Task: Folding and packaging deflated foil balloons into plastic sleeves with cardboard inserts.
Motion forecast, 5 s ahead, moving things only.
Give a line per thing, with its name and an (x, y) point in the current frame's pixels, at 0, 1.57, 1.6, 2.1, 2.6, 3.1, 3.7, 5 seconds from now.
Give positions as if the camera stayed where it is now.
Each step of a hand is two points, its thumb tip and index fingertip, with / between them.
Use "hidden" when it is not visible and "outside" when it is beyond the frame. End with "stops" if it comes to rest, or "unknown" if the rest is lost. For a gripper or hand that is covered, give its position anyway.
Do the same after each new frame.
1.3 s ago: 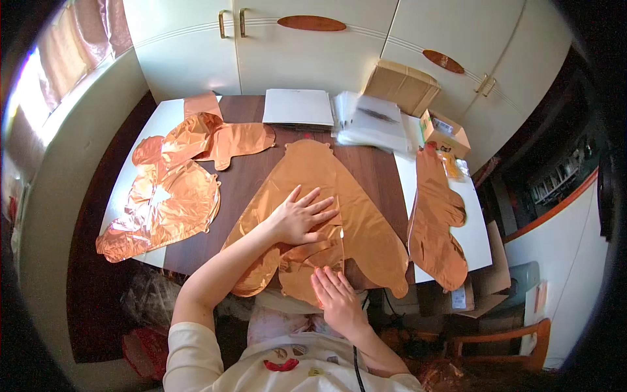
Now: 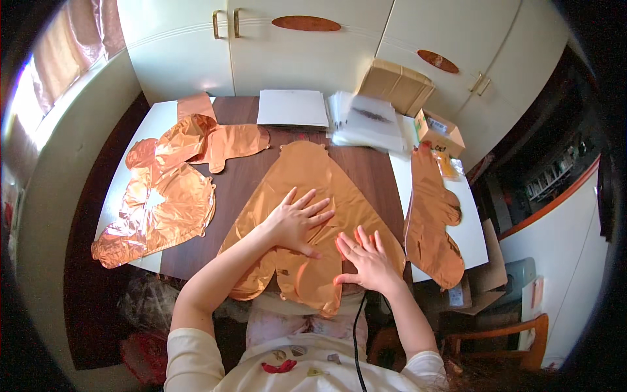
right hand: (335, 280)/(340, 239) (339, 275)/(343, 236) (339, 273)/(344, 237) (338, 275)/(344, 241) (373, 255)/(391, 241) (393, 258)/(400, 258) (307, 279)/(311, 267) (358, 259)/(345, 251)

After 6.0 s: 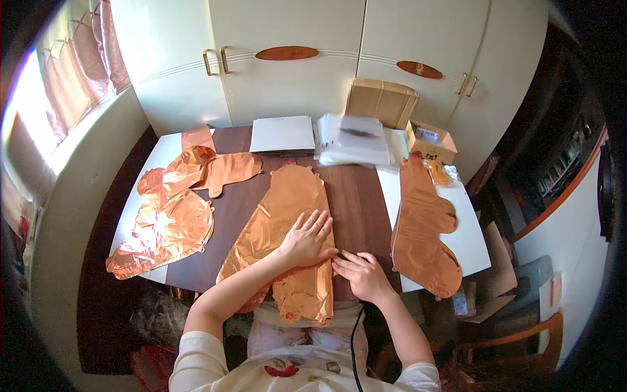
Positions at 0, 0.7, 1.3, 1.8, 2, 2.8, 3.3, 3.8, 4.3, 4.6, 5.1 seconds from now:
copper foil balloon: (292, 241) (291, 240) (290, 239) (290, 240) (289, 241) (291, 243) (292, 241) (300, 240) (306, 240) (300, 244) (295, 248)
left hand: (335, 251)/(328, 218) (330, 252)/(323, 218) (332, 254)/(324, 219) (332, 255)/(325, 220) (329, 252)/(323, 218) (326, 247)/(321, 219) (267, 242)/(267, 215) (277, 260)/(277, 229) (289, 259)/(288, 228) (283, 262)/(282, 231) (276, 265)/(278, 235)
right hand: (349, 271)/(335, 265) (349, 256)/(337, 253) (341, 206)/(326, 204) (330, 191)/(321, 182) (327, 217)/(323, 199) (340, 274)/(331, 256) (340, 262)/(331, 246) (325, 225)/(332, 203) (323, 226)/(335, 200) (313, 235)/(328, 206) (308, 235)/(319, 206)

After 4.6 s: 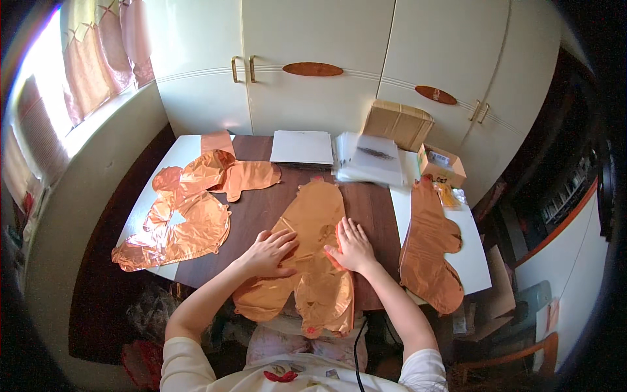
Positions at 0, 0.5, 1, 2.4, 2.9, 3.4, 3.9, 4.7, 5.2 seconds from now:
left hand: (294, 270)/(296, 241) (287, 273)/(292, 244) (286, 271)/(288, 240) (309, 262)/(312, 243) (296, 241)/(296, 212) (297, 240)/(298, 216) (299, 247)/(295, 205) stops
right hand: (325, 247)/(341, 220) (320, 246)/(333, 220) (313, 257)/(330, 221) (323, 257)/(314, 254) (321, 255)/(312, 253) (319, 256)/(315, 254) (322, 256)/(316, 255) (303, 280)/(292, 265) (302, 304)/(286, 293)

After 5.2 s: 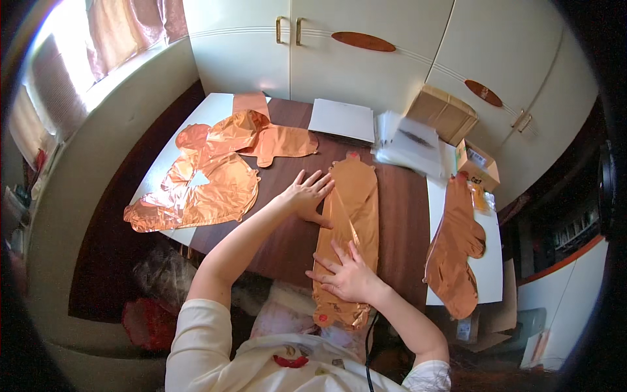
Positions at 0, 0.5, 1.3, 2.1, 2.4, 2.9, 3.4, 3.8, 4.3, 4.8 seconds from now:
copper foil balloon: (348, 241) (351, 240) (362, 227) (358, 251) (360, 268) (360, 268) (354, 279) (353, 277) (350, 284) (358, 237)
white cardboard insert: (342, 119) (342, 119) (342, 120) (357, 210) (352, 214) (347, 224) (345, 231) (345, 228) (343, 236) (345, 238)
left hand: (330, 227)/(331, 180) (336, 200)/(329, 167) (307, 129)/(304, 130) (311, 231)/(326, 223) (306, 239)/(321, 230) (305, 262)/(317, 243) (301, 302)/(319, 256) (305, 299)/(319, 254) (303, 287)/(317, 265) (319, 258)/(314, 257)
right hand: (322, 286)/(308, 272) (322, 290)/(309, 270) (318, 295)/(307, 269) (318, 293)/(306, 267) (336, 281)/(328, 259) (373, 272)/(370, 250) (368, 312)/(368, 259) (365, 309)/(369, 256) (365, 296)/(365, 269) (359, 266)/(374, 257)

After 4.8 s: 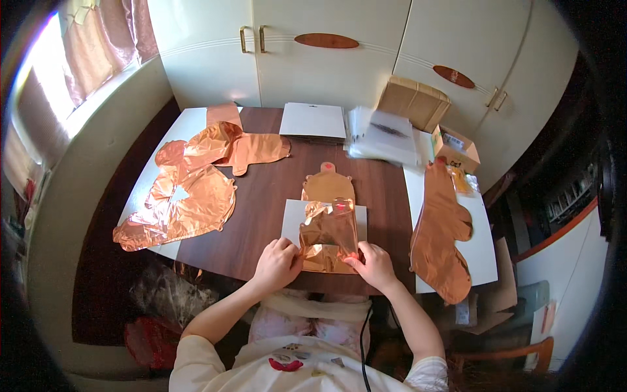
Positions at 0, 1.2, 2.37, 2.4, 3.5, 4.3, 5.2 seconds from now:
copper foil balloon: (328, 231) (327, 228) (325, 239) (325, 239) (321, 237) (322, 242) (315, 230)
white cardboard insert: (325, 235) (325, 234) (320, 247) (320, 247) (317, 247) (340, 197) (364, 243)
left hand: (302, 258)/(297, 257) (302, 245)/(295, 246) (332, 314)/(342, 274) stops
right hand: (343, 262)/(358, 251) (346, 248)/(349, 226) (343, 236)/(355, 213) (342, 233)/(354, 212) (336, 230)/(344, 203) (388, 175)/(384, 172) (391, 216)/(391, 207)

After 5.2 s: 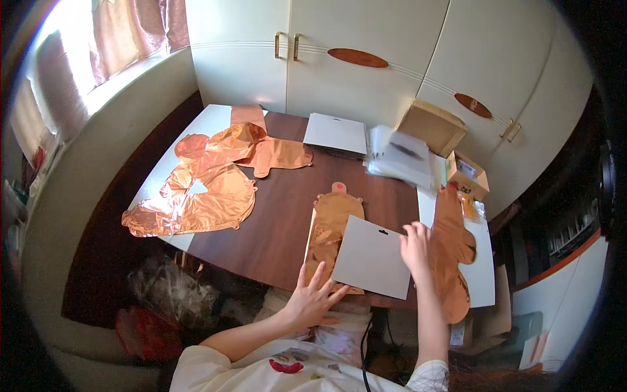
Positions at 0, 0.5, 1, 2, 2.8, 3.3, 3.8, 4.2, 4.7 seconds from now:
copper foil balloon: (329, 239) (327, 244) (327, 246) (331, 238) (331, 235) (339, 227) (339, 227) (338, 221) (339, 218)
white cardboard insert: (373, 257) (377, 259) (377, 259) (377, 259) (377, 268) (331, 286) (334, 286) (335, 275) (337, 271)
left hand: (338, 321)/(347, 284) (337, 323)/(349, 286) (338, 324)/(350, 286) (340, 324)/(352, 286) (335, 314)/(336, 278) (314, 308)/(322, 286) (329, 298)/(334, 278) (337, 284)/(337, 259) (342, 284)/(345, 256)
right hand: (400, 234)/(402, 226) (314, 223)/(322, 222) (310, 223)/(318, 221) (321, 194)/(338, 171) (382, 298)/(382, 288) (325, 329)/(325, 316) (361, 238)/(362, 227) (358, 236)/(360, 225) (355, 217)/(366, 197)

